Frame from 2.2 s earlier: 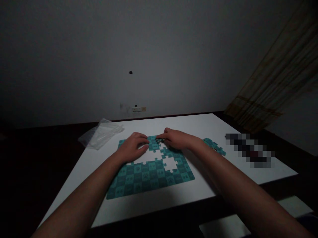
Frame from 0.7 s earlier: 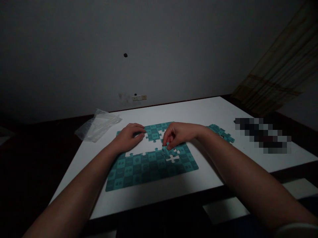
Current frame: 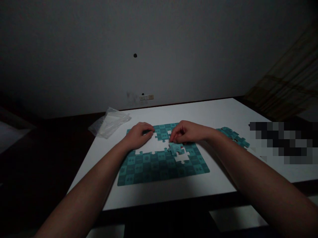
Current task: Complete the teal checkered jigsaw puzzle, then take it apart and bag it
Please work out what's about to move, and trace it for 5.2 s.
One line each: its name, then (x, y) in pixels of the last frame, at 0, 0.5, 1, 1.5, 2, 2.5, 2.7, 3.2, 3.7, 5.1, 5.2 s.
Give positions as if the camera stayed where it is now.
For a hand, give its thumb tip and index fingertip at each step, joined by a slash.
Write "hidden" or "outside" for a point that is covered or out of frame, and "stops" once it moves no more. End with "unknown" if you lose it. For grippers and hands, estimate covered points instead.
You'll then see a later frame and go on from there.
teal jigsaw piece: (176, 148) (153, 145) (144, 145) (144, 147) (147, 142) (161, 125) (162, 128) (161, 139) (160, 141) (157, 140) (153, 137)
left hand: (153, 133)/(155, 132) (139, 127)/(143, 125) (141, 127)/(144, 125) (141, 127)/(144, 125) (135, 126)/(142, 125) (131, 126)/(139, 124) (131, 125)/(139, 124) (133, 125)/(138, 124) stops
right hand: (174, 144)/(171, 143) (152, 142)/(152, 140) (145, 141)/(143, 141) (144, 143)/(141, 142) (148, 137)/(143, 138) (159, 119)/(159, 119) (160, 123)/(161, 123) (159, 135)/(157, 135) (158, 137)/(157, 136) (157, 138)/(156, 134) (154, 135)/(155, 132)

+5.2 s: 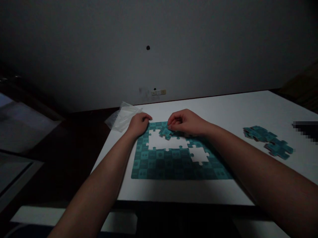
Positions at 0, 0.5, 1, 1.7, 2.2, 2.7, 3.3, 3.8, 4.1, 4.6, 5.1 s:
teal jigsaw piece: (166, 133) (154, 134) (154, 135) (167, 126) (183, 111) (190, 127) (189, 128) (199, 149) (198, 149) (190, 141) (187, 133)
right hand: (168, 131)/(169, 128) (159, 134)/(154, 130) (157, 132)/(155, 132) (168, 124)/(164, 118) (187, 111)/(184, 102) (191, 124)/(189, 122) (189, 124)/(188, 122) (200, 147)/(194, 143) (198, 147)/(193, 143) (192, 136)/(189, 133) (188, 128)/(189, 128)

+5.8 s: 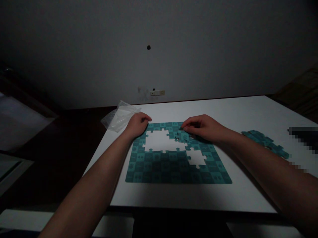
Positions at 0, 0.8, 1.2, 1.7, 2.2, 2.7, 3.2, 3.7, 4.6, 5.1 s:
teal jigsaw piece: (182, 136) (183, 137) (183, 137) (183, 137) (183, 137) (183, 137) (183, 137) (174, 132) (165, 133) (167, 132)
left hand: (147, 121)/(151, 121) (147, 120)/(151, 121) (147, 120)/(151, 121) (147, 120)/(151, 121) (146, 120)/(151, 121) (147, 120)/(151, 121) (147, 120)/(151, 121) (147, 120)/(152, 121) (161, 138)/(166, 132) (164, 139)/(166, 135)
right hand: (182, 130)/(181, 130) (183, 128)/(180, 129) (184, 129)/(180, 129) (186, 130)/(181, 129) (186, 130)/(180, 130) (185, 131)/(180, 130) (185, 131)/(180, 130) (177, 132)/(173, 127) (167, 127)/(164, 128) (170, 127)/(164, 127)

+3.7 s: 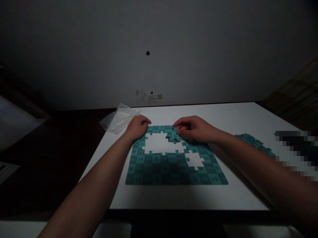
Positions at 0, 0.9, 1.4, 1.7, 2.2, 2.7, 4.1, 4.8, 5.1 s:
teal jigsaw piece: (173, 135) (164, 136) (166, 135) (166, 134) (162, 134) (162, 134) hidden hidden hidden
teal jigsaw piece: hidden (265, 155) (265, 155) (265, 155) (269, 152) (274, 150) (192, 150) (189, 133) (167, 130)
left hand: (147, 123)/(151, 124) (161, 140)/(165, 135) (164, 142)/(166, 138) (163, 138)/(165, 138) (155, 128)/(156, 128) (155, 127)/(156, 129) (152, 125)/(152, 125) stops
right hand: (176, 134)/(172, 130) (166, 130)/(163, 130) (170, 130)/(164, 130) (170, 128)/(164, 128) (260, 129)/(248, 126) (264, 151)/(263, 144) (195, 150)/(185, 144) (190, 130)/(188, 128) (171, 129)/(172, 127)

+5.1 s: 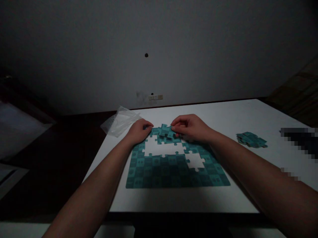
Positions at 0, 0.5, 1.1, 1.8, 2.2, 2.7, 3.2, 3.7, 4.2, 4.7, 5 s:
teal jigsaw piece: (166, 132) (163, 140) (164, 140) (166, 141) (165, 140) (164, 136) (166, 128) (164, 131) (163, 133) (163, 135) (163, 136)
left hand: (152, 127)/(154, 127) (152, 127)/(154, 127) (151, 127)/(154, 127) (152, 127)/(154, 127) (152, 127)/(154, 127) (151, 127)/(154, 127) (160, 130)/(159, 134) (159, 130)/(158, 134) (158, 129)/(157, 134) (160, 132)/(157, 137) (160, 134)/(158, 138)
right hand: (170, 131)/(171, 128) (167, 138)/(167, 138) (168, 139)/(166, 138) (173, 147)/(158, 135) (170, 142)/(165, 137) (166, 133)/(170, 135) (167, 127)/(172, 130) (168, 131)/(167, 129) (168, 133)/(169, 132) (168, 136)/(166, 131) (169, 137)/(165, 133)

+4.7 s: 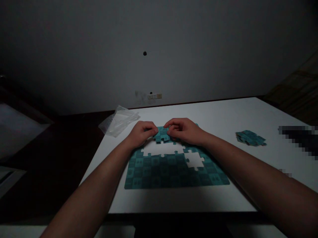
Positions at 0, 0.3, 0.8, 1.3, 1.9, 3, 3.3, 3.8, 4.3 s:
teal jigsaw piece: (162, 135) (162, 136) (175, 146) (177, 148) (177, 148) (177, 148) (177, 148) (180, 148) hidden
left hand: (158, 131)/(156, 136) (159, 133)/(157, 137) (171, 143)/(167, 148) (172, 143)/(166, 148) (173, 150)/(172, 143) (174, 152)/(175, 146) (174, 152)/(175, 146) (176, 157)/(179, 151) (177, 154)/(180, 152)
right hand: (166, 135)/(164, 130) (167, 137)/(164, 132) (180, 142)/(179, 142) (180, 144)/(179, 144) (181, 145)/(180, 145) (182, 149)/(177, 143) (183, 149)/(178, 142) (181, 137)/(179, 137) (181, 137)/(179, 138)

